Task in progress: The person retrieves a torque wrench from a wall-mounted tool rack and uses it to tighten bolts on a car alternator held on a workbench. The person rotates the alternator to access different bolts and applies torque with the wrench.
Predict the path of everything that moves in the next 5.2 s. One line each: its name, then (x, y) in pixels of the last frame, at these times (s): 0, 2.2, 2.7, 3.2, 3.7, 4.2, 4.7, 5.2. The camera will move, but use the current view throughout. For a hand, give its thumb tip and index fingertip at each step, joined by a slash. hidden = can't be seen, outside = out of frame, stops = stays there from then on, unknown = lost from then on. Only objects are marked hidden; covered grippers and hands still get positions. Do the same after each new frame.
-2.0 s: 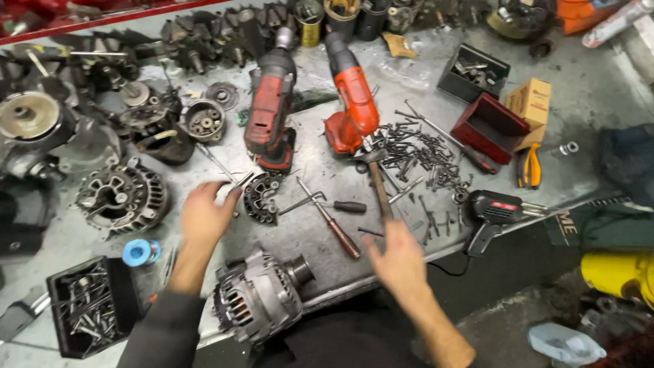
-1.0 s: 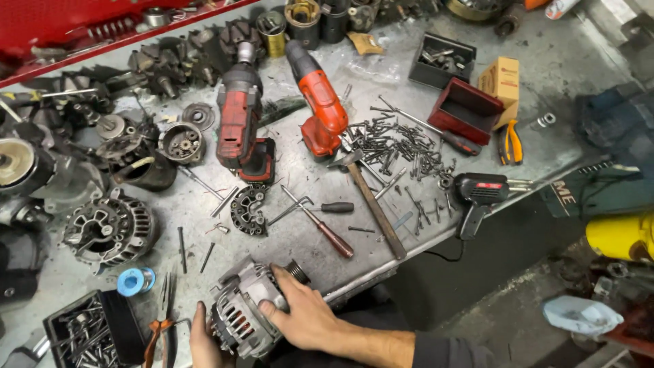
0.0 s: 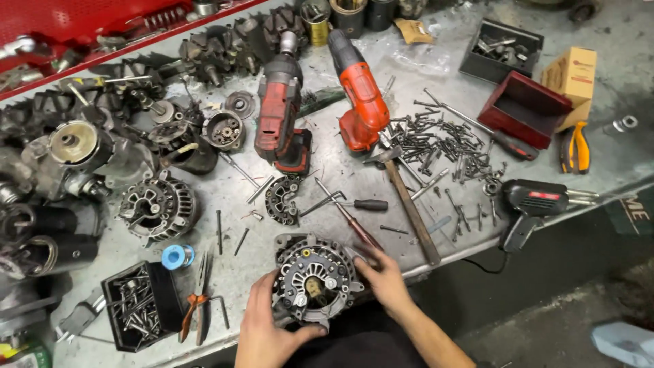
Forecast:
silver car alternator: (315, 283) hidden hidden hidden (308, 298) (304, 289) (312, 283) (313, 281)
long T-handle socket wrench: hidden outside hidden outside (292, 144) (275, 167) (319, 220) (326, 208)
left hand: (320, 330)/(274, 265) outside outside (176, 83)/(207, 109) (307, 240)/(304, 222) (290, 238)/(288, 219) (304, 247)/(301, 229) (313, 244)/(312, 224)

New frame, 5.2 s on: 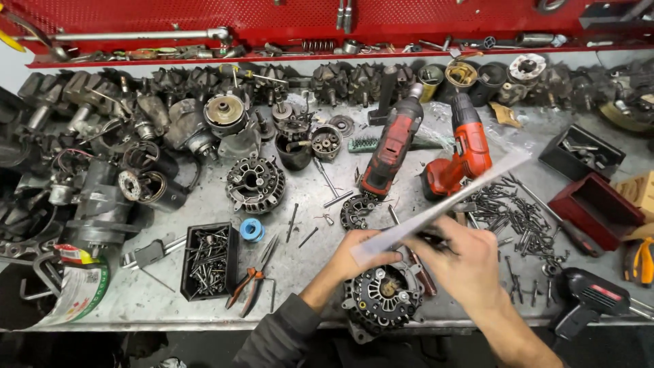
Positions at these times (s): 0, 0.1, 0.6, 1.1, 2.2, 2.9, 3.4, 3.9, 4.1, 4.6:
long T-handle socket wrench: (429, 230) (429, 228) (450, 239) (456, 226) (452, 244) (456, 231) (470, 255) (478, 251) (486, 269) (500, 236)
left hand: (396, 259)/(395, 242) (398, 260)/(397, 242) (402, 264)/(402, 252) (401, 261)/(399, 253) (402, 271)/(403, 260) (406, 271)/(407, 258) (403, 270)/(408, 255) (406, 269)/(407, 258) (409, 269)/(412, 261) (385, 233)/(400, 233)
right hand: (410, 242)/(421, 227) (406, 237)/(418, 221) (414, 245)/(421, 235) (460, 210)/(457, 238) (513, 245)/(455, 266) (450, 225)/(433, 239) (522, 233)/(479, 262) (531, 207)/(484, 253) (559, 249)/(491, 279) (559, 261)/(489, 236)

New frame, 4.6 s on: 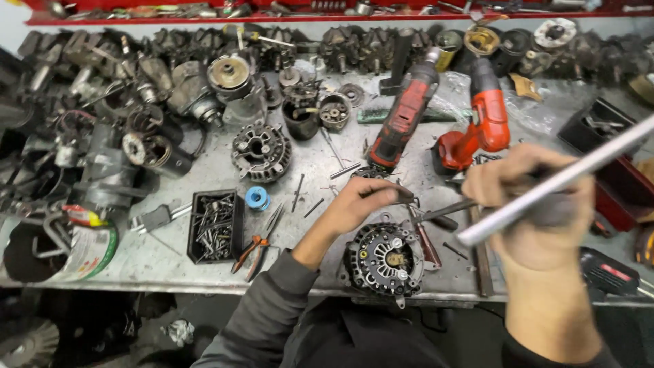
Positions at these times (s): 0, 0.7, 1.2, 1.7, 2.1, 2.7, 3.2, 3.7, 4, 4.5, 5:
silver car alternator: (384, 261) (385, 258) (373, 260) (379, 256) (378, 263) (382, 276) (374, 277) (376, 269) (376, 280) (380, 276) (379, 282)
long T-handle socket wrench: (516, 189) (415, 181) (396, 241) (420, 268) (390, 261) (374, 247) (341, 249) (386, 244) (381, 259) (385, 252) (398, 237)
left hand: (395, 198)/(410, 199) (385, 225)/(385, 207) (377, 277)/(373, 259) (381, 282)/(370, 259) (383, 271)/(355, 256) (375, 266)/(358, 250) (367, 262)/(349, 252) (371, 265)/(357, 243) (367, 283)/(369, 256) (372, 269)/(350, 253) (375, 266)/(360, 239)
right hand: (579, 209)/(504, 192) (422, 192)/(411, 189) (404, 270)/(392, 246) (398, 287)/(396, 265) (387, 271)/(376, 255) (365, 276)/(365, 244) (360, 275)/(347, 241) (366, 271)/(376, 240) (376, 285)/(354, 259) (364, 283)/(359, 253) (365, 253)/(367, 225)

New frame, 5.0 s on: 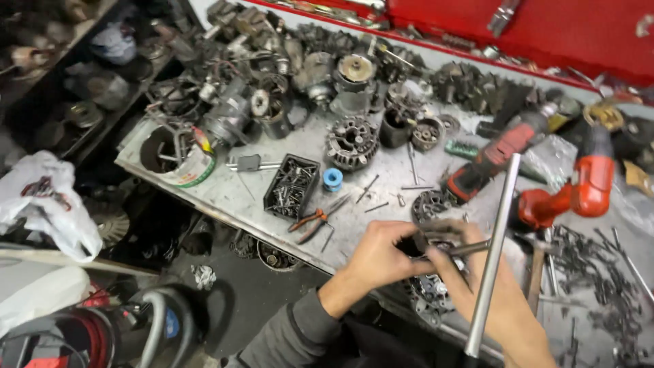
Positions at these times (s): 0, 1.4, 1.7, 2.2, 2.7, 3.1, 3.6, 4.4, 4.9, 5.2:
silver car alternator: (434, 283) (429, 285) (429, 288) (428, 287) (439, 294) (438, 298) (463, 308) (439, 302) (434, 277) (433, 274)
long T-handle socket wrench: (468, 249) (478, 222) (466, 228) (462, 223) (533, 247) (472, 272) (490, 287) (439, 245) (444, 234) (454, 233)
left hand: (434, 269)/(428, 241) (443, 259)/(432, 239) (438, 251)/(431, 246) (429, 247)/(425, 243) (442, 277)/(439, 265) (430, 294)/(425, 278) (456, 318)/(456, 284) (438, 281)/(436, 256) (430, 249)/(420, 255) (425, 253)/(427, 248)
right hand: (433, 250)/(444, 227) (541, 197)/(483, 226) (520, 232)/(476, 242) (462, 232)/(463, 224) (643, 252)/(549, 257) (521, 299)/(476, 280) (448, 290)/(468, 280) (438, 251)/(432, 238) (465, 241)/(466, 237) (519, 196)/(489, 241)

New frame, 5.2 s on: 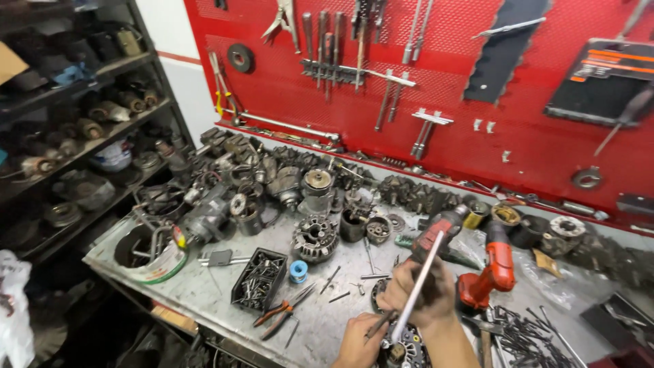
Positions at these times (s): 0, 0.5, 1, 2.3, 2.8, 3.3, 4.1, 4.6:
silver car alternator: (395, 350) (397, 349) (393, 361) hidden hidden (387, 353) (402, 365) outside
long T-handle socket wrench: (404, 298) (403, 297) (391, 309) (381, 328) (425, 339) (520, 363) (487, 358) outside
left hand: (386, 327)/(388, 324) (385, 327)/(386, 327) (383, 336)/(383, 332) (374, 329)/(379, 314) unknown
right hand: (435, 254)/(423, 293) (430, 288)/(417, 291) (384, 291)/(398, 291) unknown

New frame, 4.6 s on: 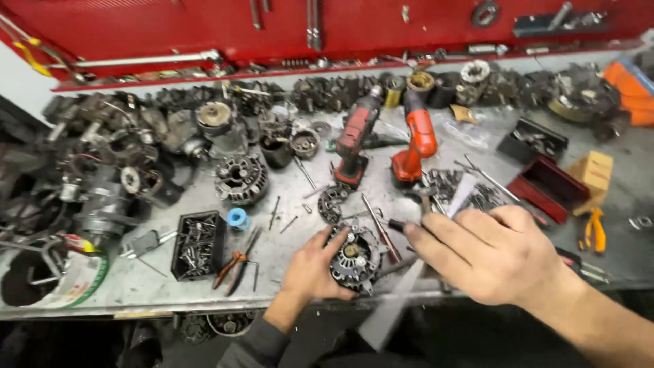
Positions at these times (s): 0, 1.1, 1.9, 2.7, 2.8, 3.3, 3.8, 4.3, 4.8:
long T-handle socket wrench: (417, 261) (415, 278) (387, 260) (387, 251) (384, 250) (396, 277) (413, 214) (416, 222) (417, 195)
left hand: (349, 292)/(346, 225) (342, 294)/(364, 231) (340, 293)/(362, 235) (336, 294)/(364, 234) (336, 294)/(364, 234) (335, 297)/(365, 236) (370, 294)/(340, 231) (312, 295)/(367, 258) (367, 313)/(356, 241)
right hand: (439, 249)/(417, 223) (447, 292)/(408, 251) (443, 313)/(386, 267) (358, 234)/(384, 254) (363, 228)/(387, 260) (453, 284)/(390, 265) (404, 224)/(423, 192) (415, 221)/(407, 205) (412, 155)/(422, 147)

